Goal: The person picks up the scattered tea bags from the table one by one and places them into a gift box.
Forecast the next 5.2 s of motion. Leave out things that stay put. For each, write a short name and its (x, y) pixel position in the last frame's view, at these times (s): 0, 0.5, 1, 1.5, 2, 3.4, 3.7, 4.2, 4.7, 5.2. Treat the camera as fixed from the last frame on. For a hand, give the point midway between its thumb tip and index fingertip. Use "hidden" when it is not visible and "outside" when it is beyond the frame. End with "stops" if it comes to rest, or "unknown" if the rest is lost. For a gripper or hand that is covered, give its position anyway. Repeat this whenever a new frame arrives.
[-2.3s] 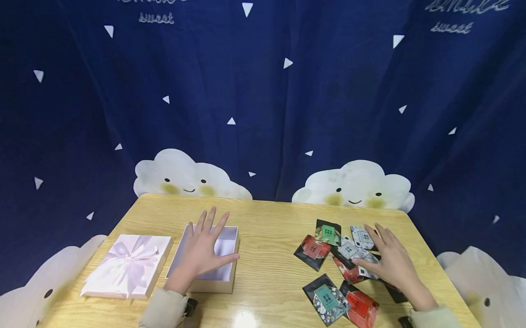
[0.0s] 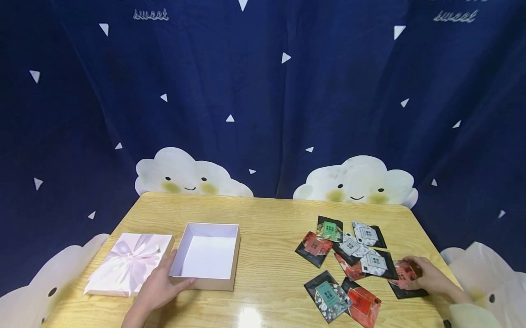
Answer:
red and black tea bag: (406, 278) (411, 276) (416, 274) (413, 263) (387, 254) (336, 236) (325, 235) (308, 232) (287, 233) (268, 234)

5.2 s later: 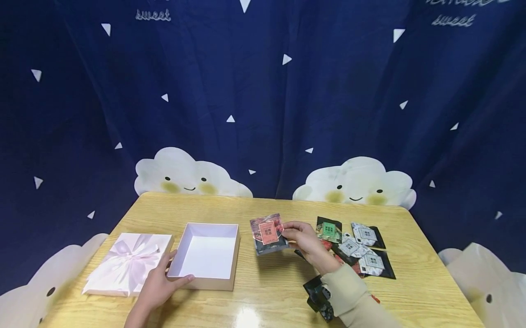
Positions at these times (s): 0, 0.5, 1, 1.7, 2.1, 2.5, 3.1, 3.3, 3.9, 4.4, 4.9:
red and black tea bag: (268, 234) (245, 236) (226, 239) (210, 260) stops
right hand: (283, 230) (261, 231) (240, 234) (226, 240) (231, 241) (240, 245) (263, 236) (274, 231) (313, 213) (341, 214) (359, 216)

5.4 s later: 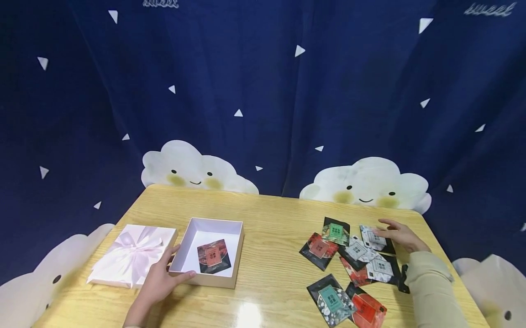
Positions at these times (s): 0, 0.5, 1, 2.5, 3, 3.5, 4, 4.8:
white and black tea bag: (376, 239) (376, 238) (375, 239) (385, 224) (379, 223) (367, 219) (350, 218) (319, 218)
right hand: (380, 225) (382, 231) (383, 238) (403, 222) (395, 220) (383, 216) (366, 213) (335, 211)

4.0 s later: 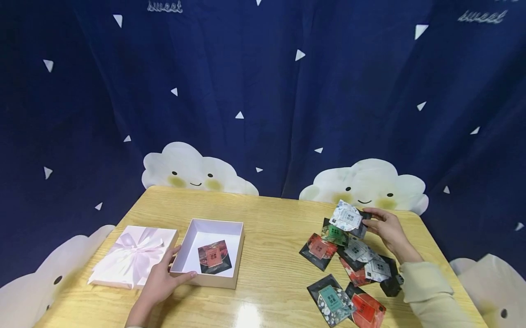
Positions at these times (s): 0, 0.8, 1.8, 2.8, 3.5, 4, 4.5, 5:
white and black tea bag: (349, 219) (319, 218) (277, 224) (235, 230) (210, 253) stops
right hand: (365, 214) (334, 211) (291, 215) (249, 221) (225, 235) (228, 235) (238, 233) (253, 230)

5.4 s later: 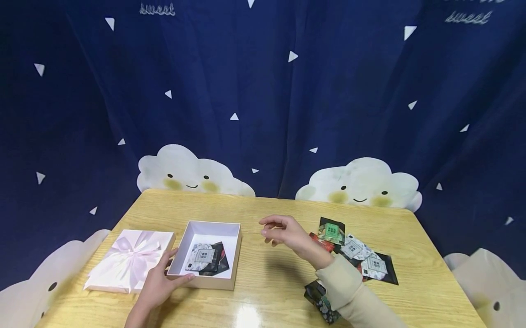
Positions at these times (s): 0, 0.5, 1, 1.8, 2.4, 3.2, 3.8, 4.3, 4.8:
white and black tea bag: (352, 249) (352, 249) (352, 249) (352, 249) (352, 249) (351, 249) (352, 248) (361, 245) (365, 243)
right hand: (263, 228) (284, 227) (312, 229) (350, 230) (360, 235) (360, 243) (363, 243) (374, 239) (377, 237)

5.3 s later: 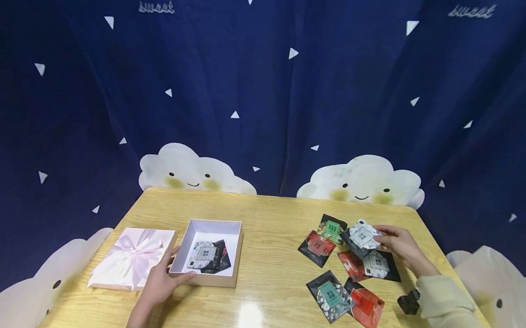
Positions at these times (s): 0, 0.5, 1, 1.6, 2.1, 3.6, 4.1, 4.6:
white and black tea bag: (360, 238) (349, 233) (332, 231) (315, 225) (298, 222) (246, 223) (223, 230) (209, 239)
right hand: (373, 232) (364, 228) (346, 223) (330, 217) (311, 214) (259, 214) (239, 221) (224, 228)

